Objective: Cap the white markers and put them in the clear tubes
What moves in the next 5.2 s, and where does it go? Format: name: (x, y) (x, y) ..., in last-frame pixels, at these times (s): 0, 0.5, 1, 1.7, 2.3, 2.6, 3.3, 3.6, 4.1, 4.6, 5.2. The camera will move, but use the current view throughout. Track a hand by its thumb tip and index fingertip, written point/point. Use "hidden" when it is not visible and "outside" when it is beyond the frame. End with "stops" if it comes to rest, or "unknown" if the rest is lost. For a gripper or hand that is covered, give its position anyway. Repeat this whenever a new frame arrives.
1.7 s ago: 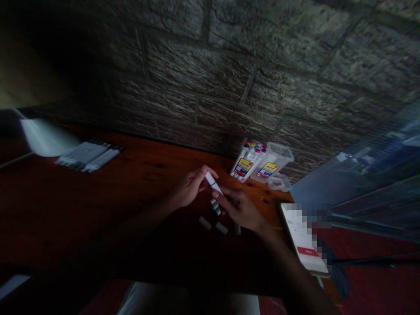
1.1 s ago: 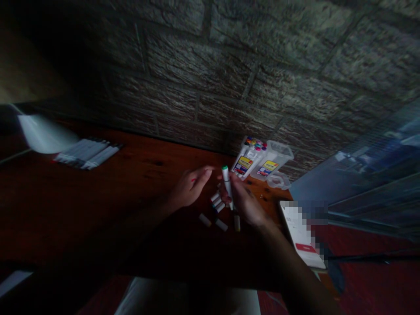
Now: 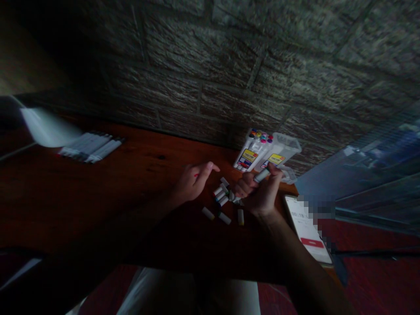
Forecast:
white marker: (251, 185) (241, 181) (229, 176) (228, 174) (216, 159) (215, 159) (211, 156) (210, 156) (206, 155) (205, 153) (212, 159)
white marker cap with green end: (262, 175) (249, 153) (233, 155) (239, 168) (213, 140) (213, 141) (206, 137) (205, 137) (191, 142) (186, 146) (196, 149)
white marker cap with green end: (225, 218) (225, 218) (225, 218) (225, 218) (225, 218) (224, 219) (227, 206) (227, 205) (236, 171) (239, 166) (226, 171)
left hand: (211, 162)/(219, 172) (230, 181)/(230, 179) (230, 184)/(230, 176) (226, 184)/(226, 174) (221, 164)/(216, 160) (221, 166)/(216, 160) (216, 160)/(211, 157) (216, 160)/(211, 157) (211, 156)/(209, 154) (210, 155)/(206, 155) (218, 166)/(217, 162)
right hand: (278, 158)/(259, 185) (248, 157)/(234, 164) (237, 164)/(227, 164) (233, 177)/(230, 177) (231, 196)/(230, 188) (225, 222)/(223, 212) (231, 214)/(226, 204) (231, 213)/(227, 202) (235, 175)/(237, 169) (238, 171)/(241, 164) (231, 175)/(228, 172)

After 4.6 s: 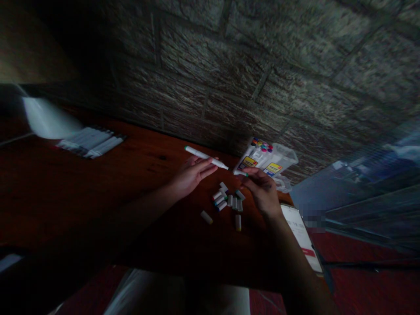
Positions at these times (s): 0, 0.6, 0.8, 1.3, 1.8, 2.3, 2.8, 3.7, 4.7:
white marker: (208, 158) (214, 165) (214, 171) (218, 173) (233, 192) (232, 197) (230, 201) (227, 185) (233, 172)
white marker cap with green end: (190, 151) (200, 154) (198, 162) (202, 168) (220, 190) (213, 191) (214, 196) (210, 184) (213, 171)
white marker cap with green end: (240, 173) (228, 177) (229, 179) (234, 178) (246, 194) (249, 201) (245, 205) (242, 186) (255, 172)
left hand: (213, 161)/(209, 161) (221, 172)/(219, 168) (222, 177)/(219, 172) (210, 152)/(214, 160) (225, 183)/(216, 193) (229, 200)/(228, 199) (228, 205)/(232, 201) (224, 191)/(226, 186) (223, 174)/(219, 170)
right hand: (239, 178)/(242, 172) (232, 182)/(229, 178) (233, 181)/(230, 181) (234, 180)/(233, 178) unknown

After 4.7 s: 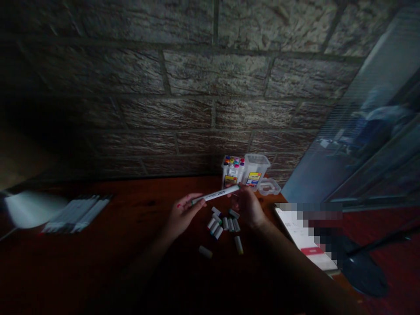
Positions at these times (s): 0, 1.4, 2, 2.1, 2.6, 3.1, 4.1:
white marker: (217, 194) (217, 196) (259, 132) (255, 138) (240, 166) hidden hidden
white marker cap with green end: (198, 200) (211, 174) (276, 111) (269, 118) (246, 146) hidden hidden
white marker cap with green end: (234, 188) (223, 219) (245, 151) (244, 155) hidden hidden hidden
left hand: (207, 200)/(205, 196) (196, 192)/(204, 192) stops
right hand: (238, 184)/(228, 185) (219, 214)/(216, 209) (254, 130)/(255, 130) (253, 135)/(257, 129) (240, 155)/(243, 161) (243, 161)/(238, 161) (232, 164)/(229, 160)

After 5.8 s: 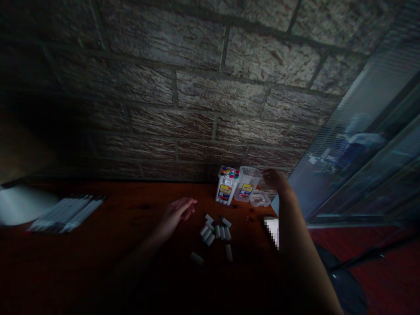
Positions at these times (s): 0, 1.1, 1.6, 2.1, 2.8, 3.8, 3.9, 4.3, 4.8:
clear tube full of markers: (226, 186) (211, 195) stops
clear plastic lid: hidden (210, 174) (212, 171) (215, 167) (216, 177) stops
left hand: (192, 200)/(196, 203) (197, 204)/(198, 197) (200, 209)/(201, 199) (202, 211)/(202, 200) stops
right hand: (262, 175)/(259, 173) (217, 173)/(216, 174) unknown

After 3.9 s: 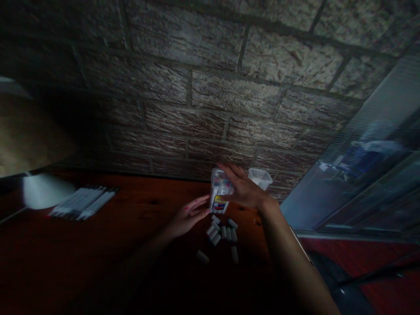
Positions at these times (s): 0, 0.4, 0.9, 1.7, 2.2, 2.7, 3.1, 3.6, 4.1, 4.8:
clear tube full of markers: (221, 195) (221, 196) (221, 195) (223, 195) (222, 195) (223, 196) (223, 196) (223, 196) (223, 196) (233, 181)
clear plastic lid: (223, 179) (223, 179) (223, 178) (226, 178) (226, 178) (226, 180) (227, 181) (227, 180) (227, 181) (238, 167)
right hand: (223, 196)/(216, 163) (221, 195)/(213, 167) (232, 191)/(214, 171) (226, 190)/(219, 175) (227, 187)/(219, 175) (227, 195)/(221, 177) (227, 197)/(222, 177) (226, 192)/(221, 178) (226, 196)/(222, 178) (239, 177)/(234, 163)

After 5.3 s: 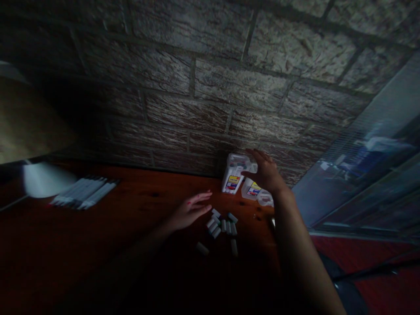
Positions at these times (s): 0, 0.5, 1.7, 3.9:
clear tube full of markers: (234, 177) (234, 177) (241, 177) (258, 176)
clear plastic lid: (241, 163) (241, 163) (245, 163) (264, 162)
empty clear tube: (255, 186) (259, 188) (200, 181) (204, 182)
left hand: (212, 207)/(213, 195) (210, 205)/(212, 194) (203, 196)/(195, 183) (203, 195)/(195, 178)

